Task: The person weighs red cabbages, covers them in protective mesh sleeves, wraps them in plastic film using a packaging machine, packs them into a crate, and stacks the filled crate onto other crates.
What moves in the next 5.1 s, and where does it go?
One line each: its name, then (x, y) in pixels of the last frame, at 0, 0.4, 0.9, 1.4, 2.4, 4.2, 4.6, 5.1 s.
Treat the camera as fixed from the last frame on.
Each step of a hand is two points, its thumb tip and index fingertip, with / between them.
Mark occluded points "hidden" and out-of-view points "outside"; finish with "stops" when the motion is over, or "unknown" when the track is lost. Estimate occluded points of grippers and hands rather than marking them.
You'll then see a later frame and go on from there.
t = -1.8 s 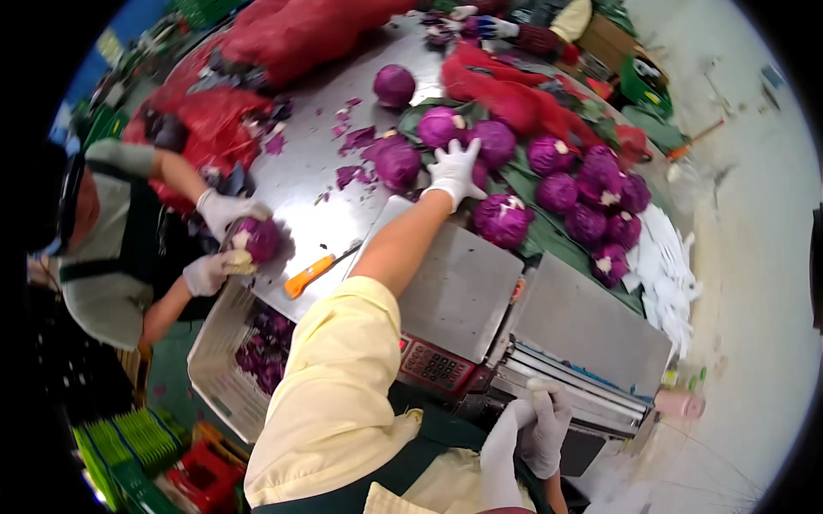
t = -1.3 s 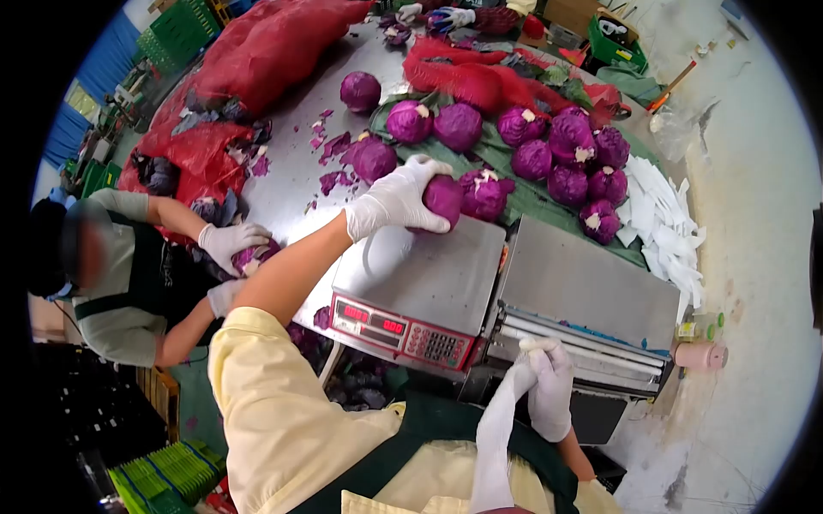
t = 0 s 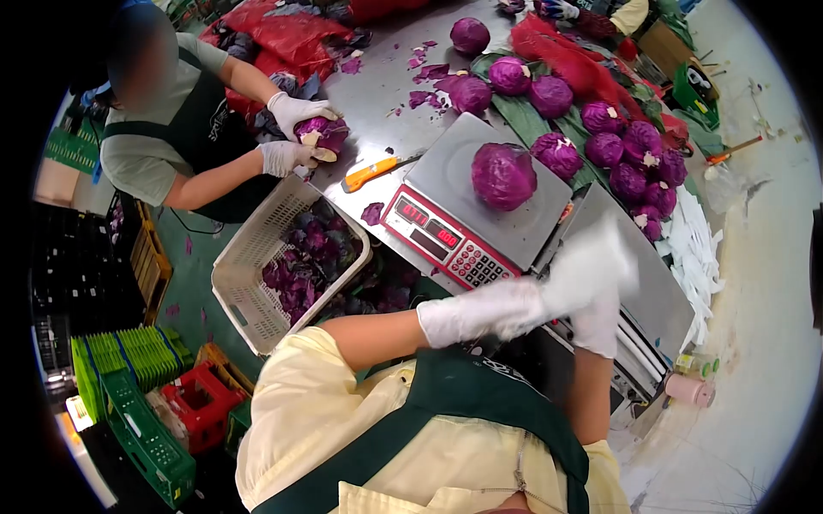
red cabbage: (503, 176) (503, 176) (491, 258) (573, 397) (653, 294) (653, 296) (606, 394) (588, 402)
white foam mesh sleeve: (576, 276) (499, 159) (488, 254) (563, 394) (652, 296) (651, 294) (612, 395) (596, 406)
clear plastic film sheet: hidden hidden hidden hidden (619, 342) (656, 289) (600, 379) (587, 402)
left hand: (542, 289)/(546, 295) (458, 134)/(446, 135) (456, 195)/(490, 210) (567, 322)/(583, 331) (600, 283)/(620, 281) (638, 319)/(679, 274) (635, 359)/(617, 387) (566, 395)/(561, 396)
right hand: (591, 260)/(583, 247) (544, 161)/(547, 166) (540, 236)/(526, 231) (612, 365)/(596, 357) (676, 355)/(685, 338) (685, 287)/(682, 267) (623, 422)/(604, 405) (611, 442)/(600, 434)

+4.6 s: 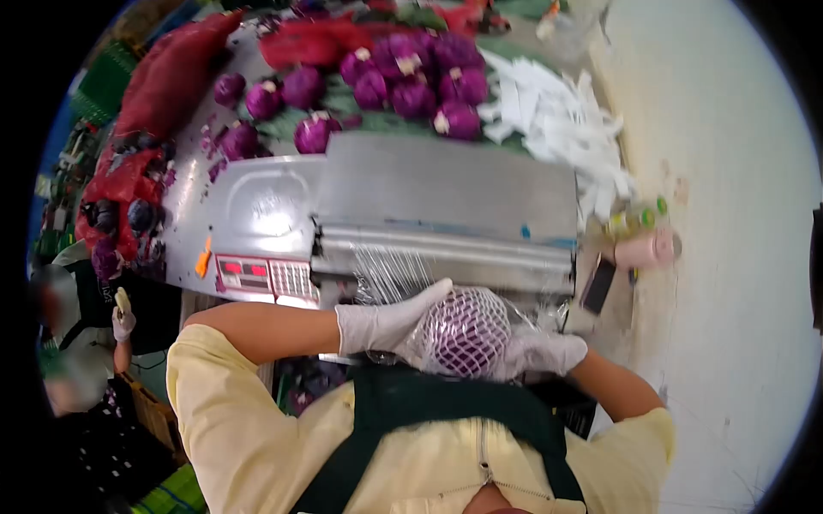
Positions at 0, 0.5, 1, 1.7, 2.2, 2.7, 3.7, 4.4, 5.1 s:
red cabbage: (465, 332) (465, 346) (439, 383) (414, 460) (534, 445) (552, 407) hidden hidden hidden
white foam mesh sleeve: (465, 332) (468, 348) (443, 384) (417, 462) (538, 448) (554, 408) hidden hidden hidden
large red cabbage: (403, 57) (403, 57) (403, 57) (403, 57) (403, 57) (404, 58) (406, 61) (391, 60) (257, 187)
clear plastic film sheet: (444, 319) (463, 347) (440, 383) (415, 458) (534, 445) (552, 407) hidden hidden hidden
left hand: (449, 279)/(471, 317) (402, 357)/(407, 358) (409, 375)/(414, 379) (412, 397)/(436, 394) (547, 446)/(539, 433) (541, 434)/(537, 417) (392, 38)/(354, 45) (357, 40)/(371, 51) (225, 176)/(233, 181)
right hand: (502, 356)/(475, 344) (524, 379)/(511, 373) (477, 389)/(473, 387) (415, 444)/(408, 440) (547, 458)/(556, 435) (565, 403)/(564, 411) (556, 345)/(549, 339) (554, 344)/(547, 340) (576, 331)/(574, 328)

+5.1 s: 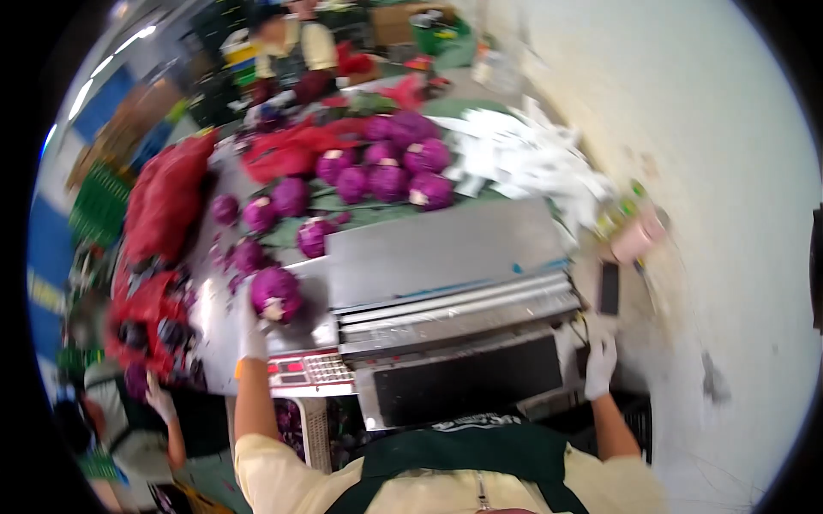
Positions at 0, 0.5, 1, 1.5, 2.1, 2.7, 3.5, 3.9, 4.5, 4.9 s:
large red cabbage: (275, 294) (274, 281) (281, 300) (272, 302) (272, 302) (272, 302) (284, 334) (291, 406) (370, 373) (471, 253)
white foam mesh sleeve: hidden hidden (555, 154) (443, 269) (509, 402) (393, 371) (290, 327) (298, 412) (366, 379) (471, 256)
left hand: (244, 289)/(252, 292) (253, 273)/(250, 279) (259, 283)/(252, 295) (296, 306)/(297, 294) (404, 366)/(407, 361) (318, 377)/(332, 373) (248, 327)/(263, 316) (251, 365)/(279, 366) (280, 381)/(300, 359) (396, 256)/(403, 228)
right hand: (596, 338)/(594, 336) (571, 191)/(566, 181) (562, 159)/(562, 156) (495, 280)/(499, 287) (422, 365)/(406, 344) (321, 315)/(319, 322) (268, 287)/(272, 295) (267, 388)/(286, 401) (388, 385)/(374, 363) (510, 234)/(484, 219)

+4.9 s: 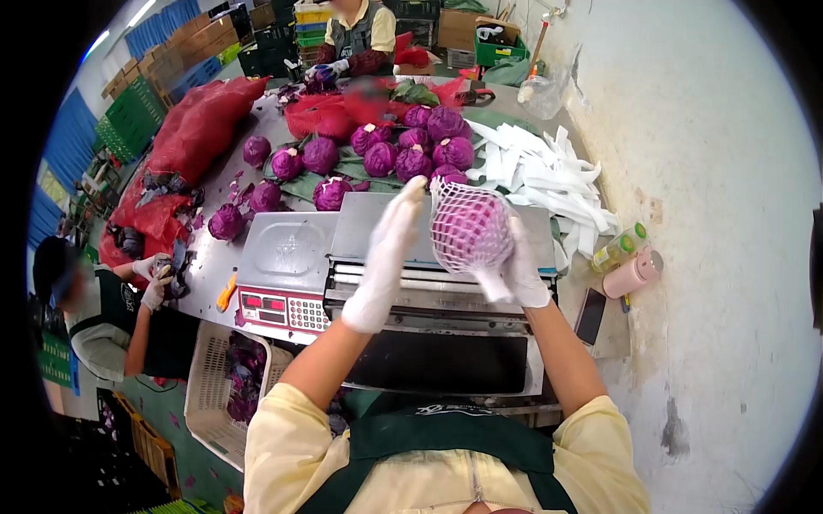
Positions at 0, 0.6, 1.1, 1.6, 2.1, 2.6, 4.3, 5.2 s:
large red cabbage: (469, 231) (447, 230) (457, 236) (453, 226) (453, 226) (453, 219) (459, 419) (536, 482)
white foam mesh sleeve: (469, 234) (449, 232) (458, 238) (455, 227) (455, 227) (455, 217) (459, 419) (537, 483)
clear plastic film sheet: hidden hidden hidden (451, 300) (456, 268) (451, 216) (459, 419) (545, 486)
left hand: (406, 203)/(417, 188) (425, 193)/(442, 207) (438, 200)/(443, 202) (353, 281)/(382, 261) (363, 237)/(370, 249) (445, 212)/(441, 189) (443, 412)/(459, 412) (543, 487)/(543, 475)
right hand: (507, 217)/(488, 203) (477, 200)/(459, 197) (484, 208)/(470, 206) (547, 290)/(536, 265) (540, 252)/(543, 258) (472, 235)/(471, 196) (464, 407)/(459, 398) (573, 491)/(564, 476)

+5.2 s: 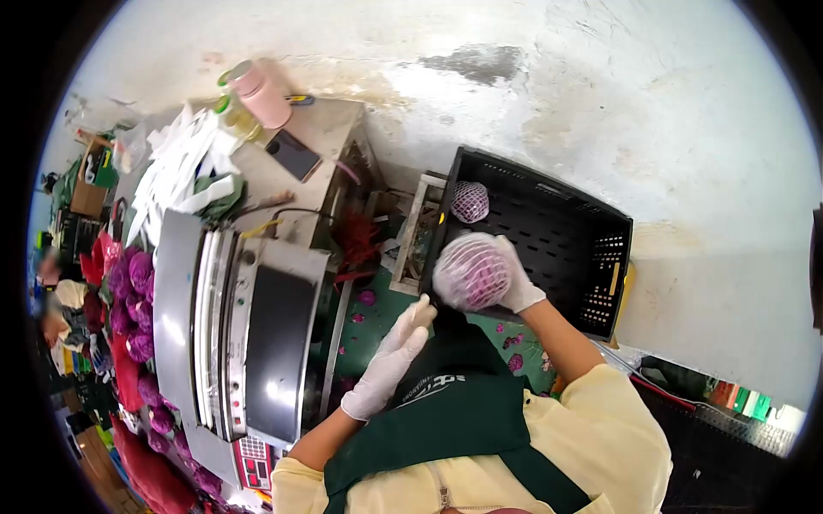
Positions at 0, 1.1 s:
left hand: (413, 324)/(418, 299) (206, 452)/(195, 439)
right hand: (496, 236)/(464, 244) (322, 231)/(323, 228)

